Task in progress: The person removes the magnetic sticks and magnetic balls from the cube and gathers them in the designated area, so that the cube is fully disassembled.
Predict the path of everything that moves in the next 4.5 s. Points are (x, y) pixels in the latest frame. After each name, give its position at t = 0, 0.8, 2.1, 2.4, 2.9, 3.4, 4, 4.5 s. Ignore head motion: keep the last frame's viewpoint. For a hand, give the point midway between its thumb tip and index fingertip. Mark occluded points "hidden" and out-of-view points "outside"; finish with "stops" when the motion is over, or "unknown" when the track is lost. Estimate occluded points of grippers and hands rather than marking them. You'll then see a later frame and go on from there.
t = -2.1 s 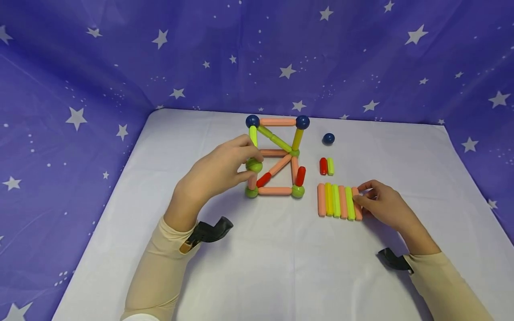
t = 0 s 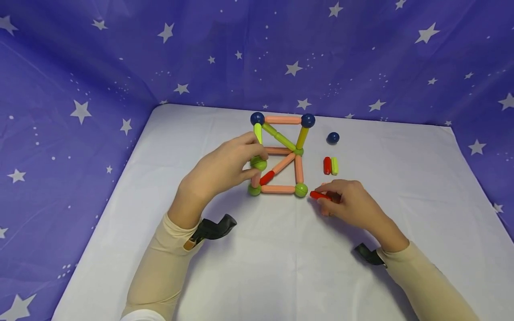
short red magnetic stick: (319, 195) (347, 165) (339, 166) stops
dark blue magnetic ball: (308, 120) (308, 120) (308, 120) (307, 120) (305, 120) (310, 121) (319, 118) (344, 120)
right hand: (318, 199) (349, 166) (322, 132) (299, 118) (297, 118) (301, 121) (309, 119) (342, 117)

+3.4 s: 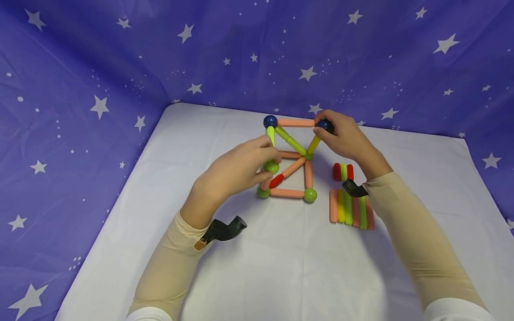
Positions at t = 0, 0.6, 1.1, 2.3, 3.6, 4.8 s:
dark blue magnetic ball: (324, 127) (333, 124) (357, 127) (356, 145) stops
long yellow magnetic stick: (314, 144) (317, 143) (317, 143) (317, 143) (322, 168) (381, 212)
right hand: (314, 126) (322, 125) (355, 124) (358, 141) (327, 171) (380, 214)

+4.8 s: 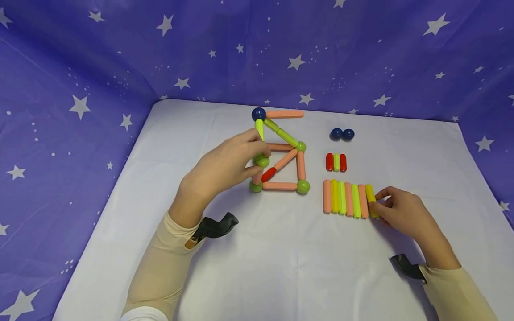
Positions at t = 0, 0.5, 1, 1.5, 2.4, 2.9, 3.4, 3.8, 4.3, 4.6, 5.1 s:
long pink magnetic stick: (285, 114) (285, 114) (285, 114) (280, 124) (348, 160) (381, 199) (376, 198) (376, 199) hidden hidden hidden
right hand: (373, 203) (371, 184) (306, 127) (279, 126) (351, 160) (381, 198) (376, 198) (376, 197) (352, 176) (302, 149) (265, 124)

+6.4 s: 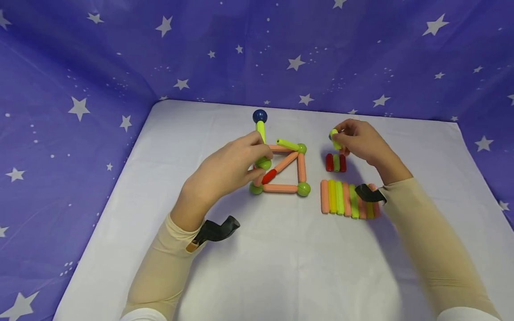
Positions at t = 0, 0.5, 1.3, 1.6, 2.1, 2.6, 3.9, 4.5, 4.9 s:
short lime green magnetic stick: (335, 138) (352, 164) stops
long lime green magnetic stick: (288, 144) (288, 144) (288, 144) (288, 144) (301, 139) (315, 162) (382, 199) stops
left hand: (265, 169) (265, 169) (265, 170) (265, 170) (265, 169) (264, 169) (265, 171) (265, 169) (260, 156)
right hand: (332, 134) (351, 160) (333, 143) (290, 142) (296, 141) (320, 162) (383, 200) (348, 183) (270, 170)

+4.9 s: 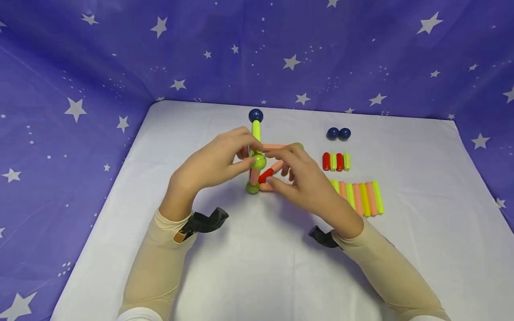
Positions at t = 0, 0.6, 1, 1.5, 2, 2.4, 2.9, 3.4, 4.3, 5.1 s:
green magnetic ball: (258, 161) (255, 162) (253, 164) (268, 162) (283, 173) (285, 172) (294, 170) (338, 145) (356, 133) (356, 134)
long lime green magnetic stick: (256, 135) (256, 136) (245, 139) (238, 158) (254, 169) stops
long pink magnetic stick: (255, 177) (259, 178) (262, 179) (265, 180) (274, 184) (281, 188) (283, 184) stops
magnetic stick and ball cube frame: (275, 167) (275, 161) (268, 160) (246, 169) (254, 175) stops
left hand: (255, 155) (255, 107) (238, 114) (215, 155) (234, 171) stops
right hand: (265, 169) (246, 162) (246, 164) (263, 162) (272, 174) (271, 175) (280, 172) (333, 143) (356, 130) (288, 152)

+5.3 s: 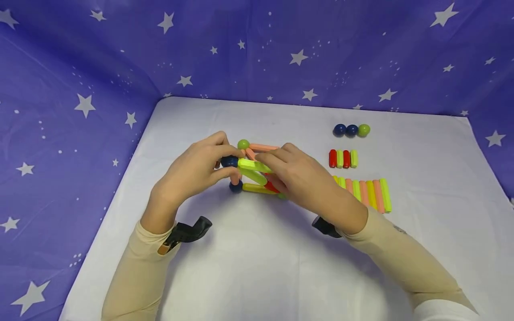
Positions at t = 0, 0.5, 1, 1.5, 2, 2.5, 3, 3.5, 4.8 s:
long lime green magnetic stick: (257, 167) (270, 212) (392, 187) (392, 196) stops
long pink magnetic stick: (289, 181) (289, 181) (289, 181) (289, 181) (289, 181) (302, 199) (306, 217) (407, 192) (394, 200)
magnetic stick and ball cube frame: (257, 172) (257, 172) (257, 172) (257, 172) (257, 172) (260, 170) (265, 179) (266, 185) (260, 184)
left hand: (241, 168) (239, 168) (240, 168) (240, 168) (240, 168) (239, 169) (239, 171) (240, 191) (239, 195)
right hand: (261, 169) (273, 216) (391, 190) (390, 194) (308, 175) (305, 205) (312, 218) (406, 189) (248, 201)

